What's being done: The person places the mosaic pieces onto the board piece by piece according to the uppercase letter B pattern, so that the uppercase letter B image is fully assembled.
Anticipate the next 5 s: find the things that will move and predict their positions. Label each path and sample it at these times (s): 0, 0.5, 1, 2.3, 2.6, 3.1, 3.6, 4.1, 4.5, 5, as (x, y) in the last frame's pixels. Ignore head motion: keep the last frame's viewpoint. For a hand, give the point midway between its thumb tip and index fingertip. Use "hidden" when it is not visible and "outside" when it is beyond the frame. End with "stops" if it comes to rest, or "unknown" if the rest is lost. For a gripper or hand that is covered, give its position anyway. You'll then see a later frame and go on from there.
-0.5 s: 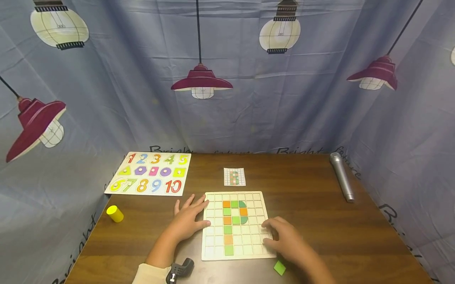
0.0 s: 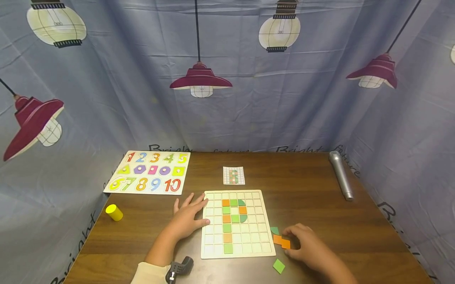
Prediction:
orange square tile: (286, 244) (286, 243) (286, 240) (238, 227) stops
right hand: (287, 245) (289, 248) (289, 244) (241, 230) (240, 229) (239, 229) (250, 224) (277, 226) (281, 230) (284, 229)

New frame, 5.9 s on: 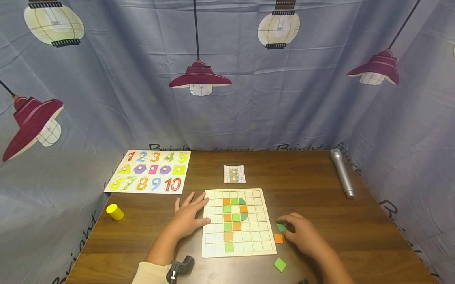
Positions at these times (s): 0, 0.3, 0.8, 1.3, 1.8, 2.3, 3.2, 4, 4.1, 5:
dark green quarter-circle tile: (282, 227) (281, 226) (273, 223) (250, 225) (245, 225) stops
light green square tile: (280, 264) (280, 264) (280, 264) (280, 264) (280, 264) (280, 264) (280, 264) (279, 264) (279, 263) (284, 254)
right hand: (285, 228) (284, 228) (276, 225) (253, 226) (249, 227) (248, 227) (266, 223) (284, 258) (284, 262) (289, 258)

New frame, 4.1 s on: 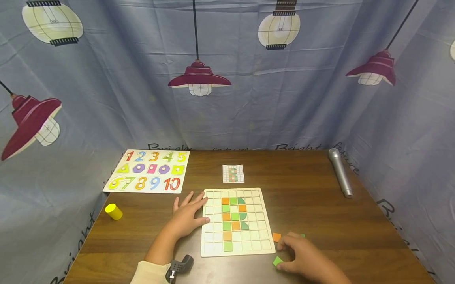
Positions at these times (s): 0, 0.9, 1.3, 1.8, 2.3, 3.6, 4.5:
light green square tile: (278, 262) (283, 253) (274, 240) (253, 232) (246, 233) stops
right hand: (282, 261) (288, 258) (278, 243) (257, 235) (251, 235) (253, 233) (294, 233)

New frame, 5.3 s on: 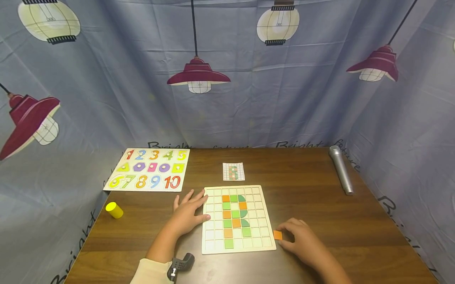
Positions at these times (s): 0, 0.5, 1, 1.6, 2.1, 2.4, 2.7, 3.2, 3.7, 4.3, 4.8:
dark green quarter-circle tile: hidden (298, 235) (298, 236) (281, 231) (253, 240) (249, 242) (250, 242) (250, 245) (249, 248) (250, 245) (248, 244)
right hand: (281, 238) (294, 236) (302, 238) (288, 234) (260, 244) (257, 246) (257, 246) (254, 249) (254, 251) (254, 251) (254, 247)

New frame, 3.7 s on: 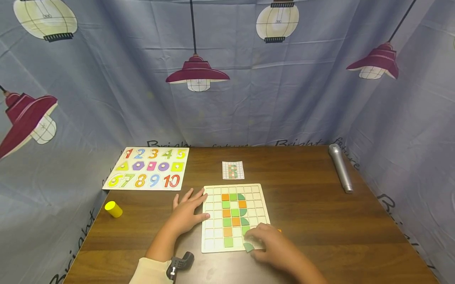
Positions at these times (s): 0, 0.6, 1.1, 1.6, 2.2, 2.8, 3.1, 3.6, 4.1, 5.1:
orange square tile: (279, 230) (279, 230) (279, 230) (279, 230) (279, 230) (279, 230) (279, 230) (278, 232) (277, 233) (251, 234)
right hand: (254, 249) (254, 250) (254, 246) (253, 244) (252, 245) (250, 244) (251, 244) (262, 235) (279, 235) (256, 238)

